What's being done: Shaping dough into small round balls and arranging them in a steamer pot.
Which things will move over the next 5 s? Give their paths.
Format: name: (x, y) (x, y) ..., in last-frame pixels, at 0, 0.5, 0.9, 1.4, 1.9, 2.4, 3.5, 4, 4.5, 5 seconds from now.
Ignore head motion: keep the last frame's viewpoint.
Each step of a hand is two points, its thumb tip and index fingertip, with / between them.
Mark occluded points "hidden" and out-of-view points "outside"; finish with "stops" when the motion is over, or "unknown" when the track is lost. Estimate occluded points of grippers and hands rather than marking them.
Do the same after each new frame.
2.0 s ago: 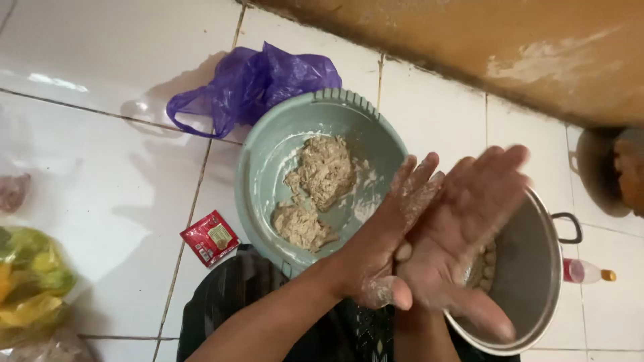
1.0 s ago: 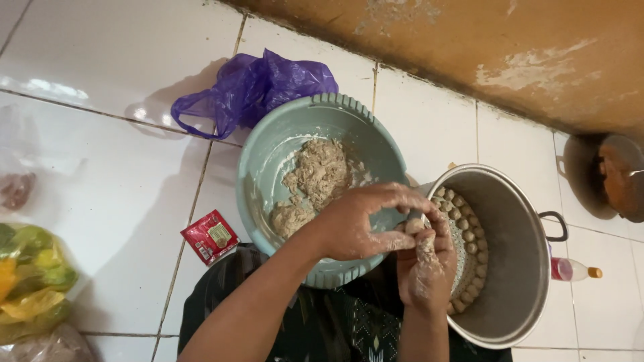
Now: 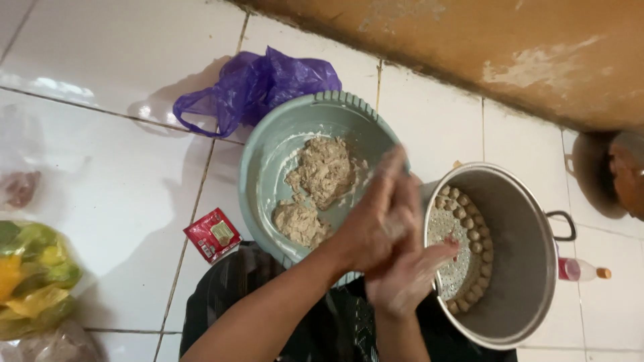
small dough ball: (406, 233) (405, 239) (376, 231) (381, 250) (470, 250) (465, 236) (438, 277) (435, 278) (435, 277) hidden
left hand: (423, 208)/(396, 148) (419, 267)/(427, 176) (359, 226)/(399, 148) (265, 171)/(302, 105) (264, 157)/(297, 105) (238, 138)/(282, 116) (250, 134)/(290, 119) (251, 133)/(290, 119) (247, 129)/(294, 124) (229, 136)/(275, 116)
right hand: (434, 244)/(395, 184) (519, 291)/(507, 168) (464, 334)/(452, 191) (380, 251)/(384, 230) (466, 253)/(466, 240) (463, 241)/(467, 226) (437, 279)/(434, 271) (440, 280)/(433, 270) (436, 278)/(435, 272) (524, 277)/(524, 272)

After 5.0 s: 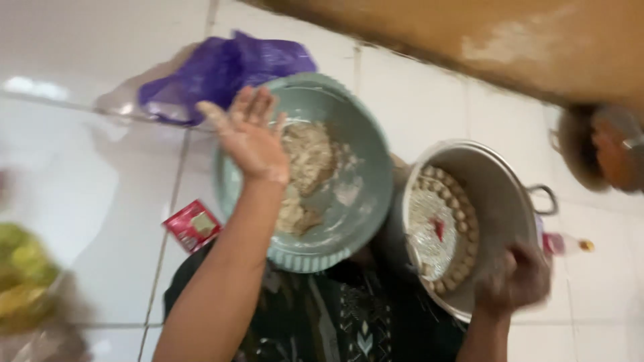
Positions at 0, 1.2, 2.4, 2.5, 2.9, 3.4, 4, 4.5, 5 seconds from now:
right hand: (512, 250)/(513, 245) (284, 223)/(284, 195) (286, 238)/(288, 215) (286, 235)/(287, 215) (289, 222)/(291, 208) (283, 224)/(291, 206) (287, 222)/(282, 210) (295, 198)/(293, 181) (304, 197)/(296, 182)

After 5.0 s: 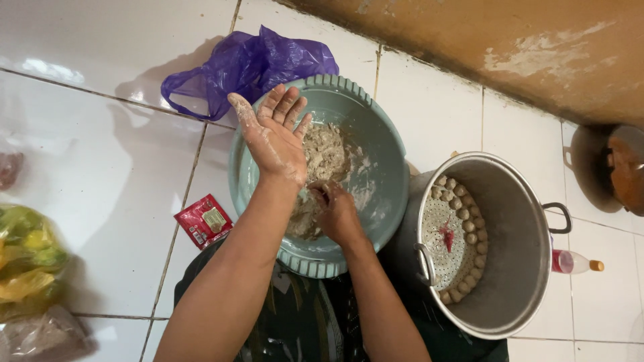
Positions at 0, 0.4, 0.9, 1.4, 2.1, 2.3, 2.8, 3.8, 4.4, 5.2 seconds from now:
small dough ball: hidden hidden hidden hidden (324, 210) (333, 200) (345, 194) (363, 188) (361, 188) hidden
left hand: (228, 103)/(283, 90) (230, 102)/(284, 91) (239, 98)/(288, 94) (239, 98)/(289, 94) (240, 95)/(291, 93) (242, 95)/(293, 93) (306, 92)/(327, 107) (371, 177)/(361, 160) (373, 171)/(360, 153) (374, 171)/(359, 152)
right hand: (319, 201)/(313, 186) (308, 206)/(312, 192) (318, 221)/(305, 212) (324, 227)/(305, 221) (320, 210)/(312, 200) (333, 193)/(322, 194) (341, 192)/(345, 186) (363, 181)/(359, 173) (359, 183)/(354, 171) (383, 175)/(372, 200)

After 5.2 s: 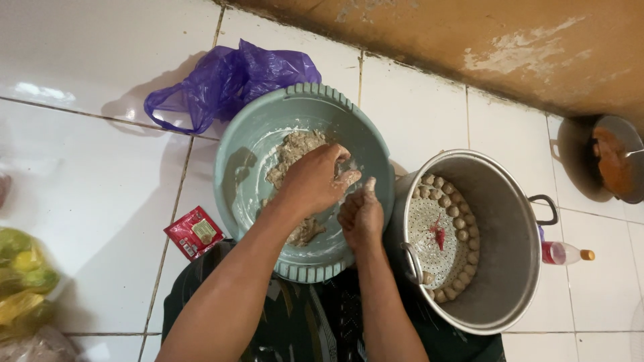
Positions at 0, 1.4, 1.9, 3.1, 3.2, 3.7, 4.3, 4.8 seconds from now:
small dough ball: hidden hidden hidden (375, 233) (368, 229) (341, 213) (518, 203) (433, 228)
left hand: (356, 175)/(342, 157) (360, 175)/(344, 158) (426, 218)/(409, 154) (367, 252)/(379, 158) (357, 245)/(352, 140) (300, 178)/(335, 128) (267, 150)/(296, 112) (257, 135)/(279, 113)
right hand: (370, 178)/(360, 204) (379, 182)/(351, 183) (434, 198)/(411, 151) (444, 284)/(444, 172) (387, 271)/(380, 177) (369, 218)/(332, 169) (520, 196)/(518, 189) (434, 233)/(434, 222)

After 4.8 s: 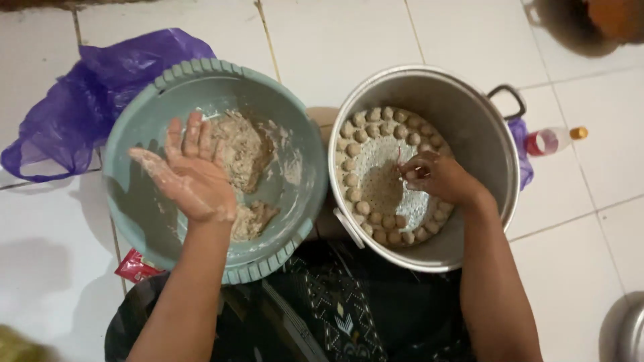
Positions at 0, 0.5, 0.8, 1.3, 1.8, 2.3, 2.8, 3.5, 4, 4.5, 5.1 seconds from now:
small dough ball: (409, 174) (415, 214) (415, 218) (414, 219) (415, 220) (415, 220) (415, 220) (415, 231) stops
left hand: (129, 163)/(173, 119) (124, 154)/(172, 120) (124, 153)/(173, 119) (123, 154)/(173, 121) (121, 151)/(175, 120) (124, 152)/(175, 120) (124, 149)/(177, 118) (124, 149)/(176, 118) (121, 159)/(169, 121) (119, 157)/(169, 118) (130, 150)/(180, 118)
right hand: (411, 180)/(409, 167) (419, 213)/(412, 206) (424, 215)/(417, 212) (418, 215)/(416, 211) (421, 220)/(418, 214) (422, 217)/(417, 212) (420, 218)/(416, 213) (408, 185)/(420, 183) (440, 159)/(450, 155) (265, 234)/(273, 214) (273, 204)/(272, 183)

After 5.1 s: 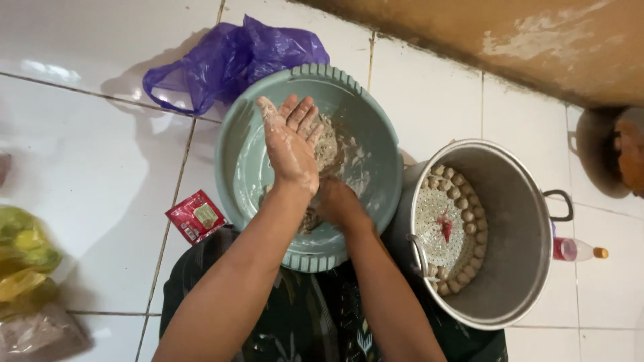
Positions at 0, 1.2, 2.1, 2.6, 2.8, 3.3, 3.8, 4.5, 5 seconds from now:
small piece of dough: hidden hidden hidden hidden hidden (311, 211) (345, 188) (338, 191) (345, 200)
left hand: (257, 105)/(294, 95) (256, 101)/(291, 90) (245, 96)/(283, 82) (330, 100)/(329, 93) (319, 166)/(317, 147) (306, 205)/(320, 180) (326, 185)/(339, 176) (329, 194)/(334, 183) (316, 192)/(317, 184)
right hand: (313, 201)/(319, 181) (338, 167)/(346, 160) (293, 233)/(306, 215) (309, 236)/(314, 220) (311, 223)/(312, 205) (316, 224)/(310, 210) (352, 187)/(358, 181) (332, 198)/(340, 185) (345, 193)/(342, 194)

